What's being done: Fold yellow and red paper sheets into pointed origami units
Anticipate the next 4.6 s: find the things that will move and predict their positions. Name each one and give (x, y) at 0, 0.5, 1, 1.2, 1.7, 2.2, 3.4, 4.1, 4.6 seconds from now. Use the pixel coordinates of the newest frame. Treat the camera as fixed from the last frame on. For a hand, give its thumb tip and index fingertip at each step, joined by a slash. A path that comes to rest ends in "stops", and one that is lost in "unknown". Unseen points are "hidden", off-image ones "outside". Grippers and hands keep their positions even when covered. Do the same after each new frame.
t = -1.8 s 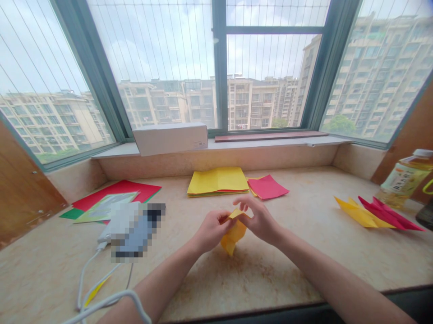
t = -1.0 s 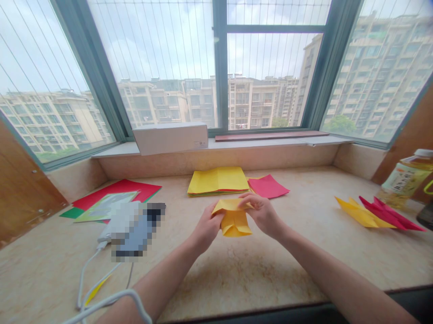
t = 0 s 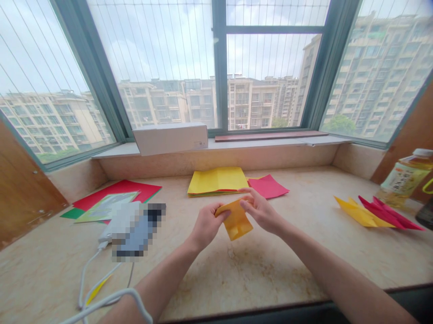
small golden-yellow origami unit: (236, 219) (237, 225) (229, 212) (230, 213) (237, 224) (226, 207) (230, 211) (232, 209) (235, 209)
left hand: (232, 212)/(232, 213) (235, 215)/(233, 220) (229, 207)/(227, 205) (231, 210)/(229, 206) (240, 221)/(239, 216) (227, 202)/(226, 200) (229, 207)/(227, 211) (223, 203)/(228, 200) (233, 210)/(234, 213)
right hand: (243, 205)/(237, 197) (238, 217)/(231, 204) (240, 217)/(229, 210) (240, 211)/(233, 209) (240, 206)/(239, 207) (235, 208)/(233, 197) (234, 212)/(234, 204) (238, 205)/(234, 203) (240, 203)/(238, 192)

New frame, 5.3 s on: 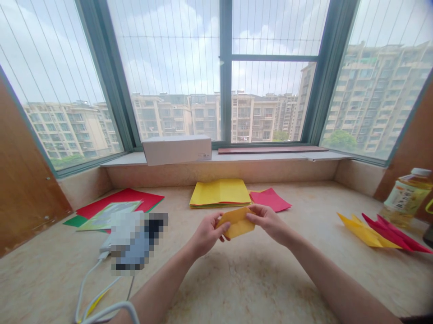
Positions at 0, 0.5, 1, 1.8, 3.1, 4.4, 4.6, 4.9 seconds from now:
small golden-yellow origami unit: (236, 222) (236, 222) (233, 221) (235, 234) (233, 231) (236, 235) (236, 239) (234, 238)
left hand: (233, 223)/(233, 215) (233, 229)/(234, 213) (226, 221)/(230, 222) (231, 233)/(230, 239) (229, 236)/(231, 225) (234, 233)/(235, 238) stops
right hand: (247, 215)/(244, 211) (244, 226)/(239, 209) (241, 221)/(238, 221) (238, 231)/(237, 236) (244, 230)/(238, 226) (237, 236)/(236, 236) (236, 237)/(238, 240) (235, 236)/(232, 233)

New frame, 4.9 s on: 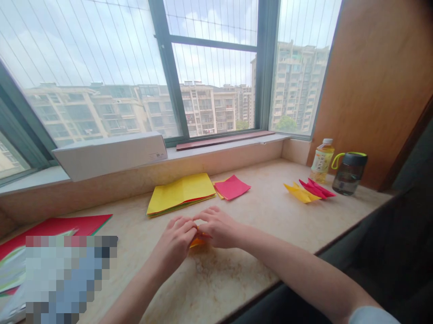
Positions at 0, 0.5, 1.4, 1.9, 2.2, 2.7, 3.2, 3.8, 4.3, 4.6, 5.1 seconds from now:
small golden-yellow origami unit: (197, 239) (239, 188) (282, 200) stops
large creased yellow paper sheet: (182, 192) (182, 192) (182, 192) (179, 194) (199, 170) (204, 221) (204, 213) (206, 224) (196, 199) (191, 191) (195, 195)
left hand: (198, 234)/(198, 239) (183, 223)/(185, 225) (188, 231)/(190, 235) (189, 232)/(192, 235) (174, 218)/(162, 202) (174, 216)/(178, 209) (169, 215)/(177, 213) (182, 225)/(179, 205) (170, 218)/(172, 206) (160, 216)/(166, 203) (160, 209)/(150, 200)
right hand: (199, 237)/(197, 234) (248, 190)/(248, 192) (189, 207)/(186, 197) (185, 198)/(189, 201) (210, 175)/(212, 171) (214, 204)/(212, 199) (217, 197)/(215, 203) (216, 205)/(215, 184) (218, 203)/(218, 199) (216, 203)/(213, 195) (218, 200)/(217, 185)

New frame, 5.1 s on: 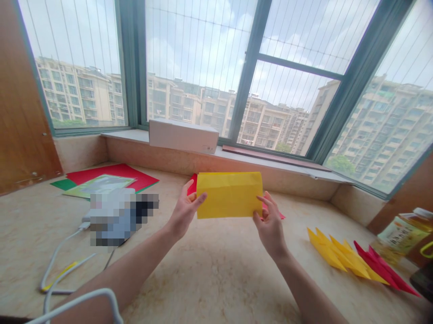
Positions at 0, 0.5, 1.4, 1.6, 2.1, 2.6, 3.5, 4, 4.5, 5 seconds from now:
large creased yellow paper sheet: (229, 194) (228, 209) (220, 209) (219, 211) (245, 202) (240, 204) (220, 195) (218, 197) (220, 196) (218, 194)
left hand: (206, 193)/(197, 180) (213, 203)/(215, 195) (217, 210)/(223, 205) (219, 212)/(226, 207) (220, 208)/(224, 202) (217, 207)/(212, 199) (216, 205)/(216, 196) (219, 210)/(218, 210) (226, 221)/(227, 220) (216, 203)/(219, 199)
right hand: (254, 211)/(257, 196) (250, 210)/(251, 202) (242, 216)/(244, 201) (239, 225)/(230, 208) (256, 207)/(246, 199) (253, 210)/(244, 198) (240, 221)/(248, 197) (244, 226)/(237, 208) (241, 219)/(240, 215) (240, 222)/(234, 214)

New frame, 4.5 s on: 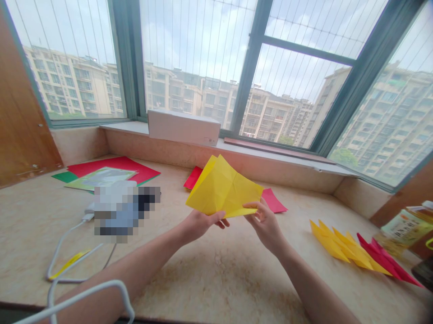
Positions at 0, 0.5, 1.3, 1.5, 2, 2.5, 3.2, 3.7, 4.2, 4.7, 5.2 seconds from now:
large creased yellow paper sheet: (222, 189) (220, 186) (225, 252) (230, 218) (232, 216) (232, 210) (234, 213) (233, 224) (234, 213) (231, 216) (241, 223)
left hand: (229, 214)/(230, 213) (219, 196)/(221, 192) (226, 212)/(231, 218) (203, 181)/(218, 190) (217, 197)/(218, 192) (219, 199)/(220, 194) (222, 204)/(227, 194) (223, 210)/(233, 200) (226, 216)/(228, 191) (231, 219)/(234, 211) (230, 223)/(235, 224)
right hand: (244, 212)/(243, 208) (243, 215)/(237, 206) (245, 219)/(245, 209) (254, 204)/(256, 201) (253, 209)/(248, 200) (253, 207)/(247, 196) (256, 206)/(251, 192) (255, 215)/(239, 206) (243, 218)/(243, 199) (241, 222)/(238, 204) (235, 225)/(235, 227)

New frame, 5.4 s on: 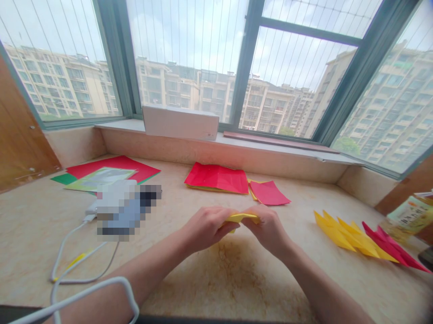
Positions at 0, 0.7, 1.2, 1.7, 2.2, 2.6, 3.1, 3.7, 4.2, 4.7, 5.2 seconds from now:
large creased yellow paper sheet: (242, 218) (227, 193) (244, 201) (241, 208) (236, 199) (234, 198) (229, 193) (228, 194) (228, 194) (219, 193) (238, 196)
left hand: (236, 225)/(241, 221) (220, 190)/(217, 186) (238, 212)/(238, 207) (245, 224)/(243, 228) (238, 211)/(235, 221) (236, 209)/(233, 221) (233, 205)/(231, 214) (234, 205)/(231, 212) (235, 208)/(233, 214) (220, 193)/(223, 192) (224, 194)/(221, 213)
right hand: (239, 217)/(241, 224) (251, 202)/(271, 179) (240, 212)/(258, 180) (244, 217)/(251, 184) (245, 206)/(250, 185) (245, 206)/(249, 186) (243, 212)/(237, 198) (240, 215)/(234, 198) (240, 219)/(230, 201) (237, 224)/(225, 201) (249, 203)/(240, 196)

